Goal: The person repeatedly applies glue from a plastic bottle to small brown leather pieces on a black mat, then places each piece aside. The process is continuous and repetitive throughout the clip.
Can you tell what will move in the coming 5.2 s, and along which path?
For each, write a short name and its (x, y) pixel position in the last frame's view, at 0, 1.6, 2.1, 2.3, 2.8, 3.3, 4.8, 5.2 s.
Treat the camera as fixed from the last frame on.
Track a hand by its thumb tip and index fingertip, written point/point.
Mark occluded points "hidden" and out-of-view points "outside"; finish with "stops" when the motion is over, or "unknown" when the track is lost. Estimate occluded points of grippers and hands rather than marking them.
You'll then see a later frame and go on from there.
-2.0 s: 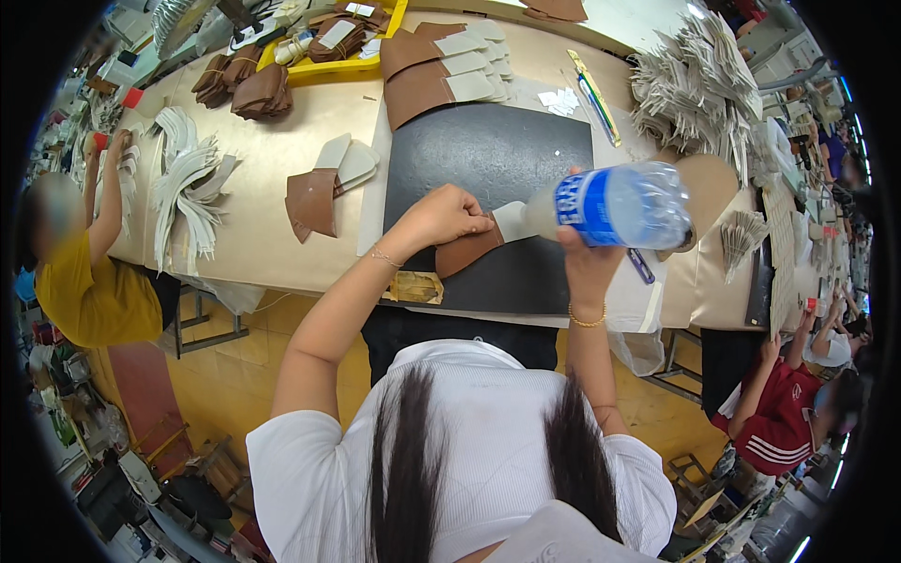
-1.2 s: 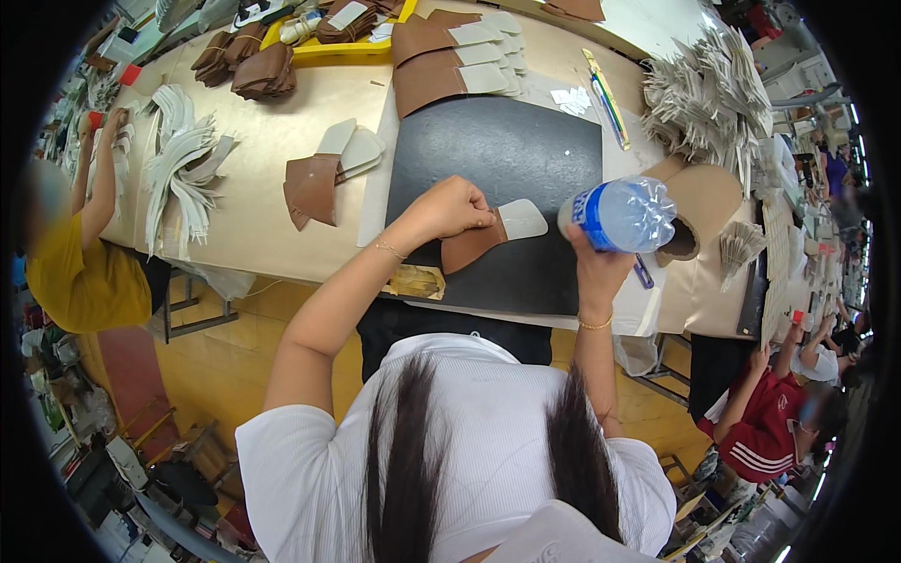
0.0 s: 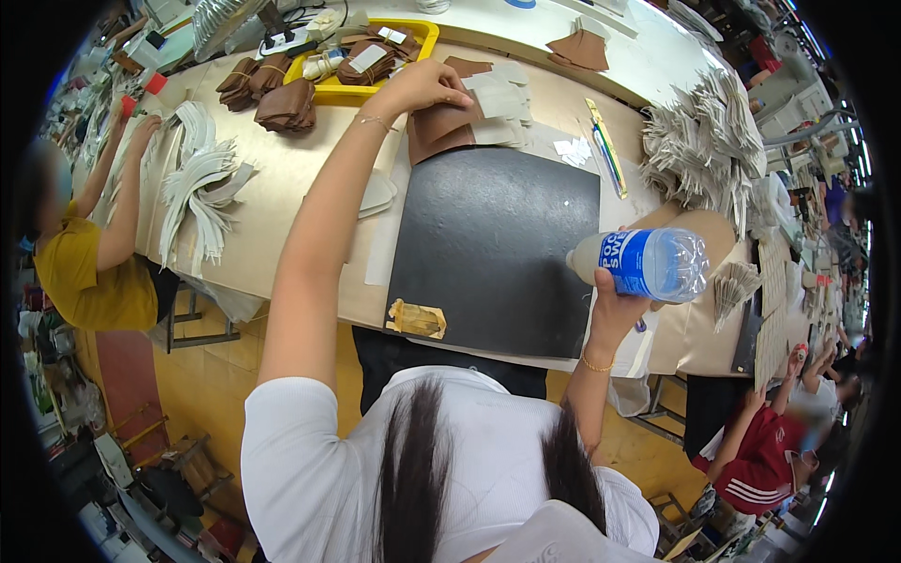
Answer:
plastic glue bottle with blue label: (638, 263) (599, 265) (541, 253) (594, 236) (644, 256) (653, 274) (628, 281) (534, 261)
brown leather piece with grey tab: hidden (486, 282) (467, 285) (486, 277) (485, 185) hidden hidden hidden
brown leather piece with grey tab: hidden (346, 204) (346, 204) (346, 204) (346, 204) (346, 204) (479, 270) (458, 285)
left hand: (467, 102)/(456, 89) (487, 270)/(474, 270) (489, 264)/(474, 266) (487, 266)/(472, 266) (488, 176)/(486, 171) (434, 54)/(423, 39) (487, 259)/(469, 256) (478, 258)/(466, 259)
right hand: (598, 262)/(644, 237) (541, 275)/(570, 256) (500, 264)/(528, 245) (531, 251)/(554, 237) (598, 254)/(631, 238) (610, 273)/(650, 249) (579, 294)/(626, 250) (489, 279)/(516, 255)

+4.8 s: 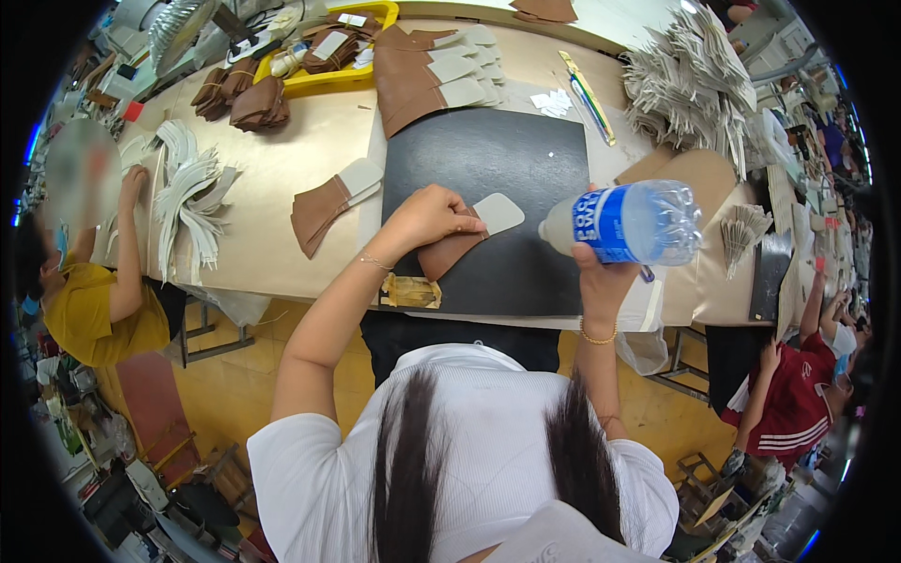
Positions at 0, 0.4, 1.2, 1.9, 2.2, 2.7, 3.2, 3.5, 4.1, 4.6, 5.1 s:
plastic glue bottle with blue label: (622, 222) (521, 215) (525, 185) (631, 195) (633, 203) (609, 201) (629, 213) (537, 225) (566, 194) (612, 181) (623, 206)
brown leather piece with grey tab: (469, 235) (451, 253) (456, 251) (425, 58) (419, 57) (419, 57) (419, 57) (419, 57) (419, 57) (419, 57) hidden
brown leather piece with grey tab: (335, 191) (335, 191) (335, 191) (335, 191) (335, 191) (335, 189) (459, 239) (450, 259) (465, 243) (464, 224) hidden
left hand: (476, 222)/(458, 223) (468, 223)/(456, 227) (472, 226)/(458, 230) (430, 54)/(423, 48) (371, 99)/(360, 81) (341, 198)/(337, 188) (474, 221)/(456, 225) (471, 234)/(456, 235) (473, 236)/(457, 236) (471, 215)/(465, 212) (369, 119)/(358, 106)
right hand: (570, 242)/(616, 191) (476, 240)/(501, 211) (478, 215)/(509, 188) (579, 204)/(619, 178) (583, 209)/(630, 174) (558, 217)/(608, 170) (576, 225)/(628, 177) (485, 257)/(524, 200) (507, 220)/(529, 201) (553, 193)/(584, 181) (577, 214)/(618, 184)

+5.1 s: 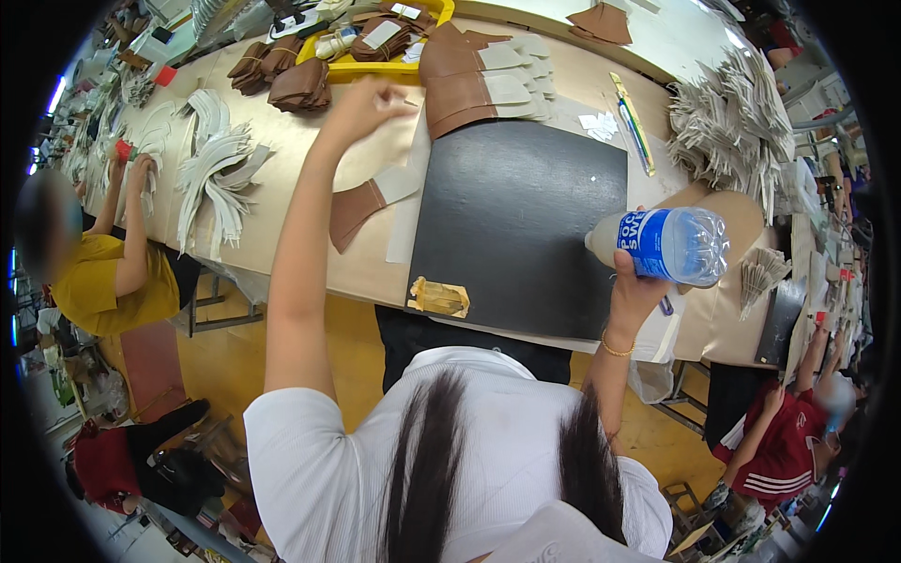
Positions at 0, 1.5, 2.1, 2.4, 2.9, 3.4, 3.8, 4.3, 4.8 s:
plastic glue bottle with blue label: (659, 243) (552, 253) (626, 216) (599, 208) (660, 238) (657, 239) (642, 231) (618, 238) (588, 210)
brown leather piece with grey tab: (369, 198) (475, 279) (505, 257) (502, 258) (499, 132) hidden hidden hidden hidden
brown leather piece with grey tab and white spot: hidden (370, 210) (370, 210) (370, 210) (370, 210) (370, 210) (376, 202) (495, 241) (496, 244)
left hand: (415, 117)/(404, 101) (502, 252)/(486, 255) (504, 256)/(486, 258) (502, 256)/(483, 258) (508, 123)/(502, 124) (395, 131)/(380, 116) (377, 200)/(369, 192) (500, 227)/(487, 230) (503, 228)/(488, 232)
right hand: (615, 246)/(655, 219) (513, 274)/(556, 229) (557, 232)/(580, 220) (540, 232)/(571, 210) (614, 239)/(655, 214) (617, 242)/(657, 211) (594, 245)/(645, 201) (561, 255)/(609, 211) (536, 230)/(564, 211)

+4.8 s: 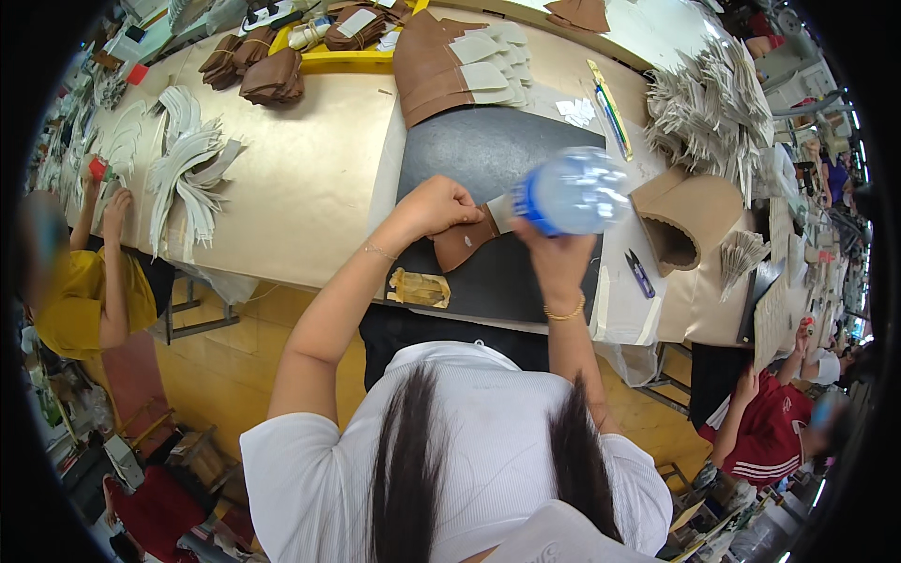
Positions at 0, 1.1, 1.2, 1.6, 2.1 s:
plastic glue bottle with blue label: (569, 194) (653, 212) (652, 214) (656, 218) (653, 233)
brown leather piece with grey tab and white spot: (474, 232) (460, 47) (461, 23) hidden hidden
left hand: (481, 216)/(466, 221) (460, 35)/(457, 35) (459, 16)/(455, 14) (547, 4)/outside (572, 23)/(556, 10)
right hand: (516, 216)/(544, 196) (612, 213)/(643, 192) (613, 217)/(643, 194) (621, 223)/(647, 197) (624, 236)/(645, 216)

